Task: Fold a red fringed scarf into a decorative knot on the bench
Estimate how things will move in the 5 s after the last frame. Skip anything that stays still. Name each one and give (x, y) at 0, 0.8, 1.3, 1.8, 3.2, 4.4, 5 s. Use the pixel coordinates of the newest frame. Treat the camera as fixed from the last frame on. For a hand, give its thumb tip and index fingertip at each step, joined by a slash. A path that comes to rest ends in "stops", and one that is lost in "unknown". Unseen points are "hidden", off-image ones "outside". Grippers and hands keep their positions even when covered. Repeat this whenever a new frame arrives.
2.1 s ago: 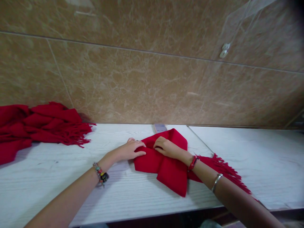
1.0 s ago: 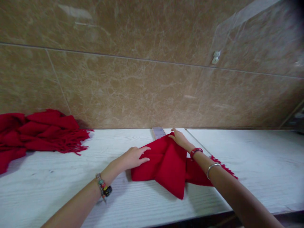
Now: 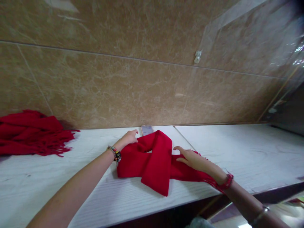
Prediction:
red fringed scarf: (158, 163) (164, 165) (164, 163) (163, 162) (163, 162) (164, 162) (177, 156)
left hand: (139, 142)/(139, 134) (138, 155)/(138, 146) (139, 147)/(137, 138) (146, 162)/(150, 150) (148, 158)/(149, 154) (125, 167)/(124, 160) (148, 145)/(145, 142)
right hand: (178, 158)/(174, 149) (163, 134)/(163, 136) (164, 134)/(164, 128) (173, 155)/(170, 143) (160, 148)/(152, 142) (168, 134)/(168, 134) (184, 134)/(182, 134)

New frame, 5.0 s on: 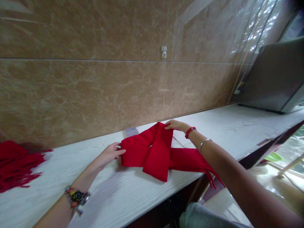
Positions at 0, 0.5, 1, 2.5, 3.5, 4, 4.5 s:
red fringed scarf: (159, 153) (169, 133) (168, 132) (166, 131) stops
left hand: (127, 150)/(126, 147) (144, 129)/(145, 125) unknown
right hand: (165, 130)/(163, 130) (176, 120)/(174, 120) (173, 118)/(172, 115) (164, 127)/(161, 127) (171, 135)/(168, 129) (181, 143)/(176, 137) (181, 142)/(174, 140)

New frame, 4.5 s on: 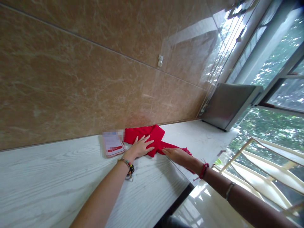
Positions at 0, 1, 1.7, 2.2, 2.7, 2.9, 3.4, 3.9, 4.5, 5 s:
left hand: (154, 148)/(154, 141) (153, 148)/(154, 141) (152, 146)/(153, 141) (148, 144)/(149, 138) (152, 146)/(154, 141) (152, 148)/(154, 141) (104, 186)/(105, 165) outside/(52, 197) unknown
right hand: (166, 153)/(159, 150) (173, 152)/(171, 145) (193, 164)/(185, 147) (175, 148)/(171, 146) (172, 147)/(168, 142) (172, 149)/(168, 143) (128, 160)/(124, 156) (84, 187)/(80, 189) outside unknown

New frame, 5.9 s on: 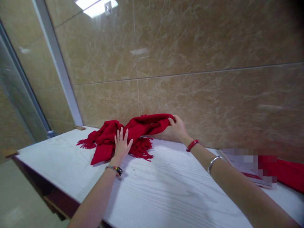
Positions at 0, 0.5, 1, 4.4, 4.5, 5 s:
red fringed scarf: (145, 128) (171, 141) (202, 160) (222, 187) (219, 179) (251, 180)
left hand: (132, 139)/(127, 129) (141, 146)/(143, 135) (157, 150)/(154, 138) (230, 197)/(234, 178) (225, 197)/(230, 189) (229, 149)/(232, 152)
right hand: (169, 118)/(168, 119) (236, 135)/(233, 135) (295, 140)/(285, 138) (288, 206)/(257, 179) (268, 195)/(250, 181) (248, 162)/(236, 151)

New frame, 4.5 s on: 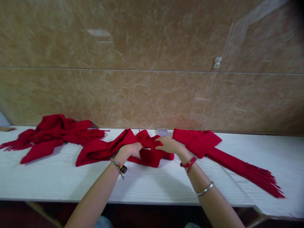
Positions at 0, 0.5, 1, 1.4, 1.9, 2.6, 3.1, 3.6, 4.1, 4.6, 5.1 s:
red fringed scarf: (133, 147) (138, 141) (141, 144) (143, 141) (146, 140) (157, 134) (148, 146) (160, 139) (161, 150) (170, 153) (158, 148)
left hand: (141, 158)/(146, 153) (137, 127)/(140, 129) (137, 129)/(139, 132) (143, 132)/(144, 132) (144, 127)/(146, 130) (143, 131)/(139, 133) (150, 129)/(149, 131) (139, 127)/(138, 129) (164, 138)/(164, 125) (166, 143)/(165, 134) (147, 124)/(147, 128)
right hand: (158, 149)/(154, 145) (148, 133)/(145, 129) (144, 134)/(143, 134) (151, 126)/(149, 127) (152, 130)/(150, 126) (195, 113)/(192, 109) (157, 135)/(154, 127) (179, 115)/(177, 117) (169, 122)/(166, 125) (186, 115)/(184, 117) (179, 129)/(176, 124)

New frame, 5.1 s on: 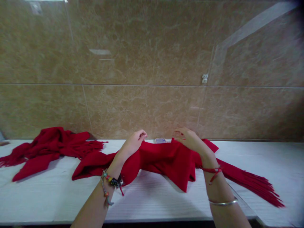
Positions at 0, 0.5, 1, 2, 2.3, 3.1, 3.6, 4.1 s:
red fringed scarf: (157, 158) (163, 156) (162, 158) (165, 156) (167, 155) (157, 163) (165, 157) (160, 156)
left hand: (145, 134)/(146, 138) (153, 152)/(155, 142) (149, 141)/(150, 139) (147, 135)/(150, 135) (160, 144)/(159, 136) (149, 134)/(148, 136) (153, 149)/(154, 129) (151, 139)/(152, 139)
right hand: (175, 139)/(172, 134) (165, 131)/(162, 132) (168, 139)/(163, 139) (168, 130)/(166, 129) (167, 129)/(166, 127) (158, 147)/(154, 135) (168, 127)/(168, 127) (177, 133)/(174, 128)

